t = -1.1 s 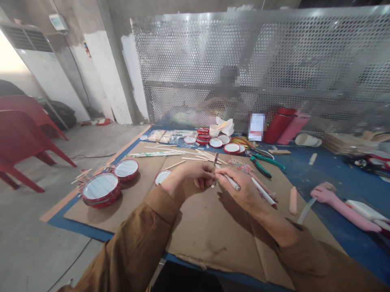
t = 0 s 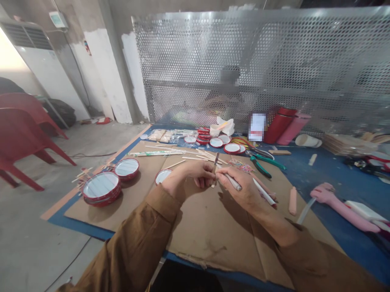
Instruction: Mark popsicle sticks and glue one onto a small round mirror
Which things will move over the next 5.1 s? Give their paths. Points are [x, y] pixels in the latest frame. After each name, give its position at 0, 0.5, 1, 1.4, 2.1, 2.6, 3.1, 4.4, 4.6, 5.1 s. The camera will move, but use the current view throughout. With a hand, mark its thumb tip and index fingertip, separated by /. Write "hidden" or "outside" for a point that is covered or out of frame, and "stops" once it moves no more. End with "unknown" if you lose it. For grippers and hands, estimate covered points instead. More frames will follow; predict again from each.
right hand: [220, 175]/[216, 177] [219, 175]/[215, 176] [219, 176]/[215, 177] [219, 176]/[215, 177] [224, 172]/[222, 169] [226, 168]/[224, 168] [222, 171]/[217, 170] stops

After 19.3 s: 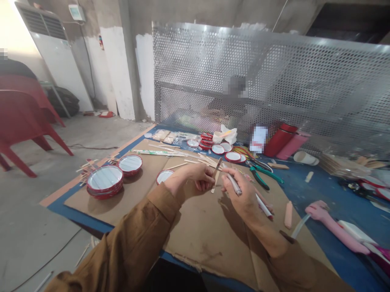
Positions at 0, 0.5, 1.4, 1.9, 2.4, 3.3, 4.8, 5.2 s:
white marker pen: [232, 182] [232, 182] [231, 181] [229, 183] [230, 183] [231, 183] hidden [270, 209]

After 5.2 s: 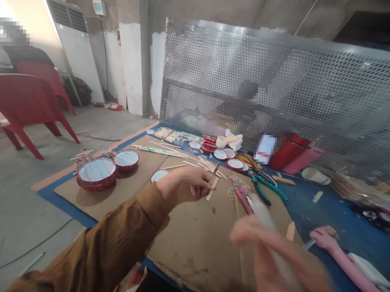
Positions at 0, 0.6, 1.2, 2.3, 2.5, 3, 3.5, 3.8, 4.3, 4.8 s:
white marker pen: [268, 229] [230, 199] [224, 197] [223, 199] stops
right hand: [239, 269]/[237, 242] [222, 190]/[218, 185] [214, 189]/[211, 194] [212, 196]/[209, 193] [213, 198]/[210, 194] [212, 196]/[209, 193] stops

